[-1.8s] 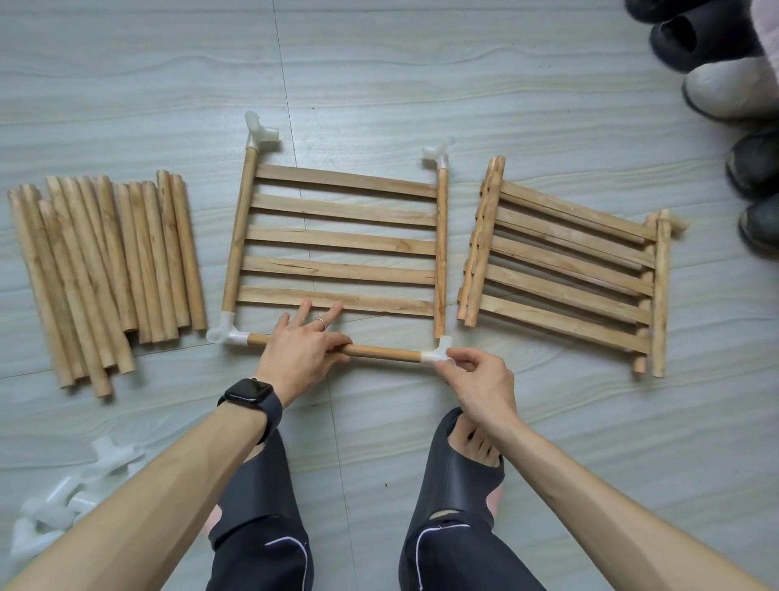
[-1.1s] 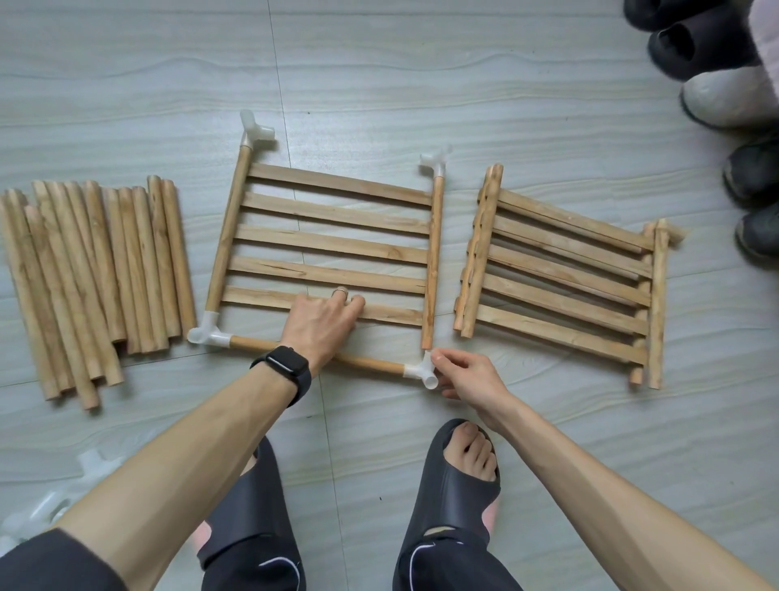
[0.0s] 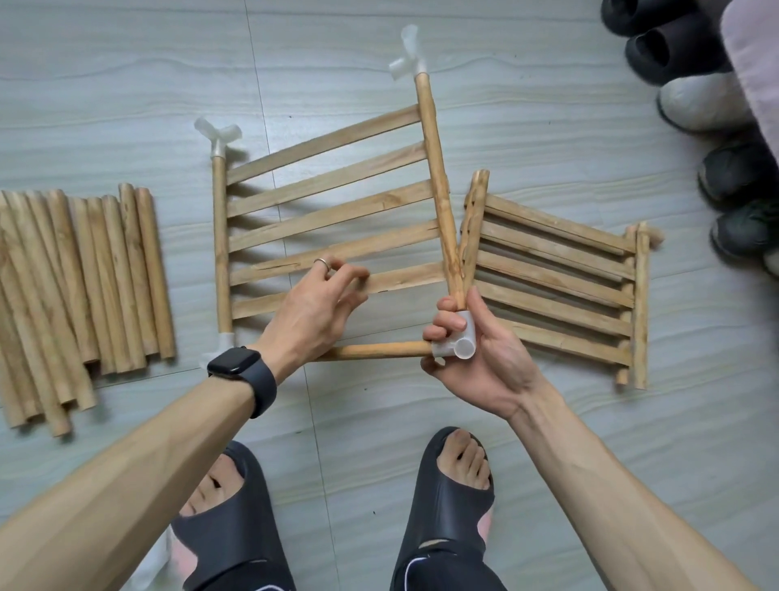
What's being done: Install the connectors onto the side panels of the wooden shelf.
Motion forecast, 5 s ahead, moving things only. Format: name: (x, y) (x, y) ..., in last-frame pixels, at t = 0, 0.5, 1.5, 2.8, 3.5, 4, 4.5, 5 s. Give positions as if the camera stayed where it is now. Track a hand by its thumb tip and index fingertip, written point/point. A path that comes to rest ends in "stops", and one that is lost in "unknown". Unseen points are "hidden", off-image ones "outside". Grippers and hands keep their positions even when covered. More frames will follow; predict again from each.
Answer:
slatted wooden panel: (333, 216) (336, 209) (345, 215) (275, 125) (325, 234) (318, 246) (321, 249) (326, 241)
wooden dowel: (341, 352) (345, 353) (351, 359) (389, 338) (334, 358) (323, 360) (323, 355) (330, 344)
white plastic connector: (459, 342) (465, 338) (473, 351) (457, 311) (454, 347) (453, 355) (457, 344) (468, 331)
white plastic connector: (411, 55) (409, 31) hidden (433, 123) stops
white plastic connector: (218, 135) (220, 139) (230, 145) (179, 153) (204, 141) (207, 143) (210, 148) (211, 140)
white plastic connector: (223, 346) (232, 344) (236, 358) (312, 378) (197, 360) (175, 349) (177, 353) hidden
left hand: (363, 292)/(363, 275) (364, 291)/(364, 272) (386, 290)/(379, 280) (380, 92)/outside (316, 362)/(320, 287) (300, 365)/(309, 306) (287, 363)/(291, 311) (249, 325)/(242, 296)
right hand: (466, 287)/(446, 307) (472, 268)/(450, 306) (486, 268)/(468, 323) (454, 171)/(421, 245) (448, 295)/(434, 309) (355, 383)/(370, 298) (397, 358)/(395, 327) (404, 346)/(400, 314)

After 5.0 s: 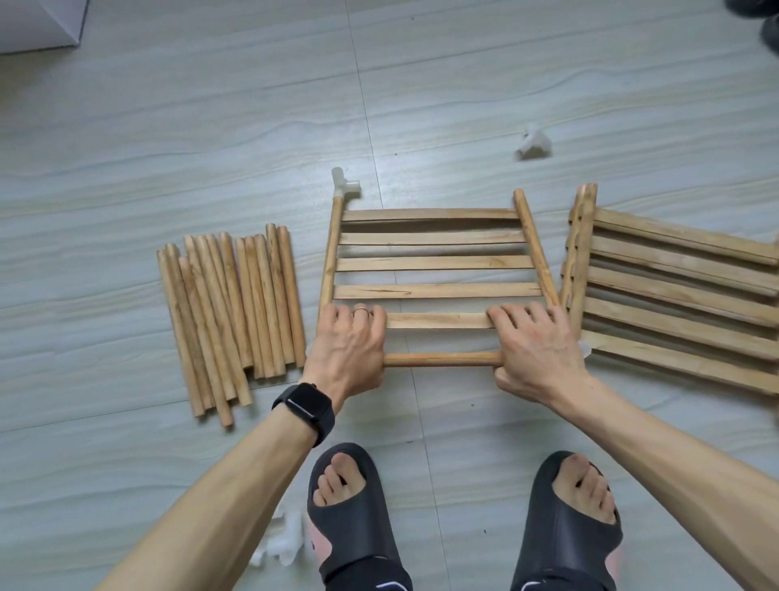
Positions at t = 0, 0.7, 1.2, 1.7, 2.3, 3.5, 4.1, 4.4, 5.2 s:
slatted wooden panel: (436, 263) (417, 242) (422, 222) (428, 229) (422, 262) (409, 225) (411, 303) (425, 318) (440, 307)
wooden dowel: (441, 359) (418, 220) (440, 313) (435, 319) (413, 356) (310, 292) (327, 207) (404, 216) (450, 213)
white plastic connector: (584, 350) (552, 317) (530, 294) (546, 333) (570, 392) (380, 386) hidden hidden (360, 206)
white plastic connector: (343, 184) (327, 165) (313, 149) (329, 156) (343, 139) (452, 85) (593, 293) (581, 402) (529, 428)
white plastic connector: hidden hidden (353, 329) (340, 320) (297, 309) (243, 179) (413, 138) (489, 198) (539, 223)
left hand: (371, 339)/(363, 314) (346, 85)/(322, 158) (335, 260)/(335, 267) (348, 308)/(321, 294) (275, 257)/(320, 261) (324, 299)/(317, 245) (343, 211)/(346, 196) (402, 217)/(419, 202) (405, 311)/(397, 261)
right hand: (514, 363)/(507, 331) (537, 251)/(529, 254) (506, 294)/(515, 290) (489, 323)/(505, 313) (445, 381)/(474, 382) (531, 308)/(535, 321) (480, 324)/(472, 340) (467, 375)/(451, 384) (475, 267)/(476, 273)

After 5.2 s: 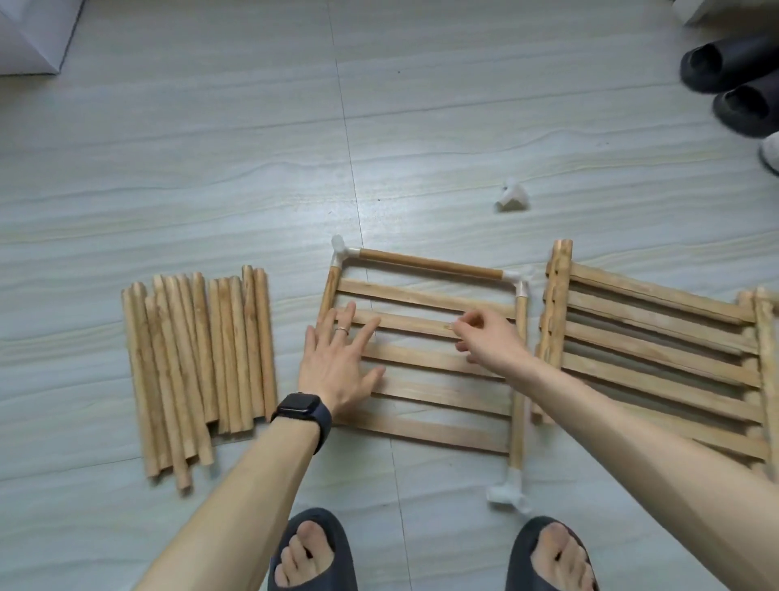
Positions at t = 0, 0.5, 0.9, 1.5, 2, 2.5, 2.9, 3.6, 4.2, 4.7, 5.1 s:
wooden dowel: (431, 264) (418, 257) (403, 269) stops
wooden dowel: (139, 384) (139, 384) (139, 384) (139, 384) (126, 387) (204, 289) (457, 450) (430, 505) (402, 491) (403, 493) (407, 486)
white plastic connector: (341, 251) (332, 249) (310, 273) stops
white plastic connector: (511, 197) (511, 197) (504, 212) (398, 492) (412, 482) (404, 474) outside stops
white plastic connector: (510, 494) (512, 480) (531, 470) (531, 470) (531, 470) (531, 470) (531, 470) (531, 470) (525, 470) (525, 471) (520, 466)
white plastic connector: (519, 279) (508, 267) (491, 266) stops
left hand: (384, 362)/(377, 310) (398, 364)/(376, 316) (397, 367)/(372, 321) (198, 479)/(185, 464) (160, 450)/(140, 453) (187, 393)/(195, 390) (380, 458)/(376, 446) (426, 509)/(407, 502) (406, 490)/(389, 478) (407, 495)/(388, 480) (420, 483)/(400, 473)
right hand: (456, 321)/(457, 326) (506, 225)/(498, 186) (499, 217)/(503, 203) (406, 497)/(404, 470) (411, 512)/(420, 449) (403, 497)/(402, 457) (522, 443)/(511, 435) (582, 439)/(566, 460) (524, 446)/(530, 453) stops

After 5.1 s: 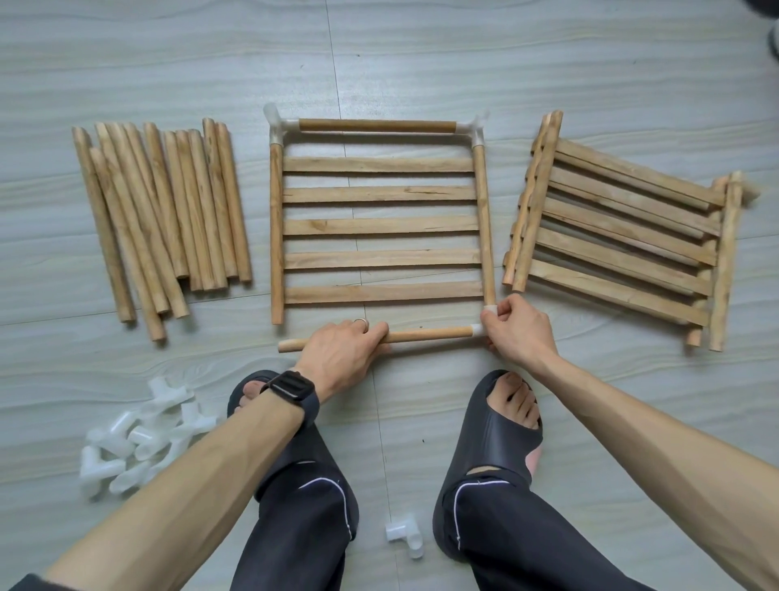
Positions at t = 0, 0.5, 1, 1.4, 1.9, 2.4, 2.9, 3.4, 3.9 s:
white plastic connector: (405, 534) (405, 534) (404, 538) (400, 405) (241, 330) (247, 328) (259, 317) (256, 320) (254, 323)
left hand: (390, 339)/(372, 333) (418, 475)/(419, 440) (404, 550)/(405, 534) (382, 401)/(386, 394) (241, 319)/(240, 319) (250, 321)/(251, 337) (247, 311)/(261, 323) (241, 295)/(245, 323) (249, 307)/(253, 325)
right hand: (488, 307)/(494, 318) (482, 307)/(505, 300) (436, 321)/(446, 309) (417, 337)/(427, 322) (386, 328)/(396, 323) (372, 330)/(373, 323) stops

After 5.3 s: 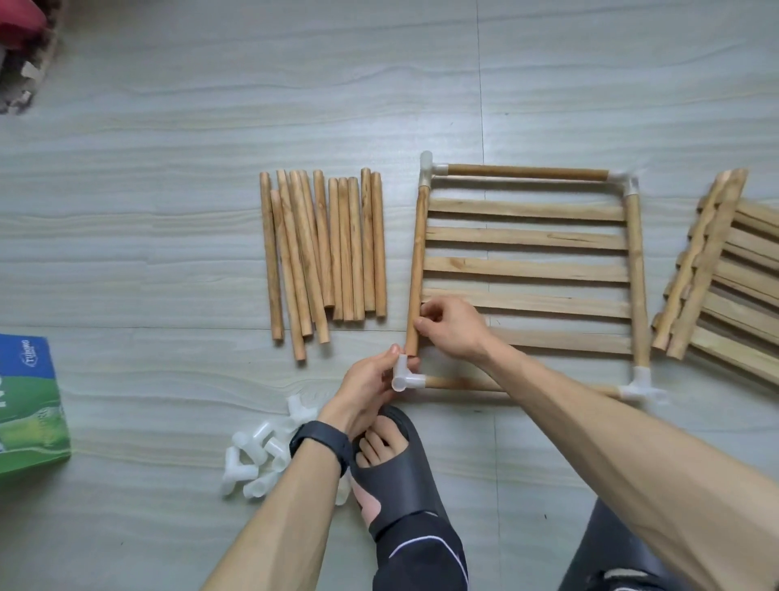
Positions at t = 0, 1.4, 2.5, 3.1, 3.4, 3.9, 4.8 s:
slatted wooden panel: (526, 271) (540, 202) (637, 46) (639, 82) (677, 91) (642, 79) (659, 72)
wooden dowel: (528, 172) (545, 116) (578, 44) (569, 49) (570, 50) (573, 52) hidden
wooden dowel: (523, 388) (504, 334) (550, 325) (607, 347) (605, 338) (620, 358) (624, 359)
white plastic connector: (427, 168) (460, 57) outside outside outside outside outside
white plastic connector: (404, 377) (398, 290) (557, 276) (640, 293) (647, 279) (664, 302) (683, 296)
white plastic connector: (641, 389) hidden (583, 375) (615, 379) (596, 377) (619, 391) (606, 385)
white plastic connector: (627, 179) (621, 173) (561, 146) (551, 140) stops
left hand: (400, 349)/(413, 355) (402, 191)/(432, 244) (580, 96)/(543, 195) (641, 109)/(554, 205) (681, 138)/(653, 117) (626, 123)/(627, 109) (641, 122)/(678, 117)
right hand: (413, 321)/(417, 327) (405, 196)/(406, 227) (609, 93)/(560, 145) (704, 302)/(634, 299) (696, 288)/(631, 272) (725, 313)/(658, 312) (750, 302)/(677, 303)

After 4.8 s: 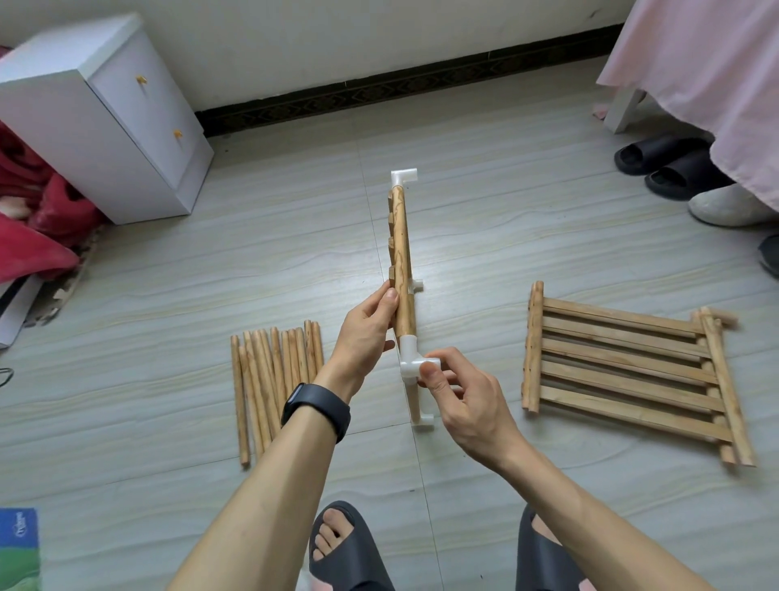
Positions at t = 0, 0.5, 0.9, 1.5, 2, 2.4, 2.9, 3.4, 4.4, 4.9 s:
slatted wooden panel: (403, 268) (406, 264) (417, 261) (416, 259) (415, 257) (410, 262) (412, 265) (398, 265) (377, 349) (386, 357)
wooden dowel: hidden hidden hidden hidden hidden (420, 230) (424, 235) (412, 231) (357, 295) (363, 305)
wooden dowel: (413, 400) (414, 392) (414, 392) (414, 392) (416, 391) (414, 392) (414, 389) (404, 381) (408, 424) (420, 441)
white plastic connector: (402, 177) (407, 172) (422, 171) (421, 170) (422, 167) (417, 167) (421, 169) (395, 166) (300, 317) (307, 323)
white plastic connector: (413, 362) (408, 354) (419, 358) (415, 351) (417, 347) (411, 347) (409, 342) (413, 332) (314, 438) (327, 467)
white plastic connector: (422, 420) (426, 415) (421, 414) (424, 420) (426, 418) (427, 421) (429, 421) (424, 413) (491, 407) (505, 408)
left hand: (396, 291)/(411, 286) (404, 285)/(406, 279) (415, 278)/(410, 287) (417, 299)/(426, 327) (424, 309)/(427, 329) (413, 310)/(415, 333) (406, 299)/(407, 325) (419, 282)/(396, 280) (322, 414)/(322, 397) (332, 444)/(335, 422)
right hand: (427, 359)/(421, 366) (420, 352)/(417, 362) (431, 358)/(425, 366) (426, 348)/(420, 356) (430, 342)/(423, 347) (422, 341)/(417, 352) (420, 335)/(417, 350) (411, 332)/(404, 347) (494, 372)/(482, 396) (505, 369)/(490, 384)

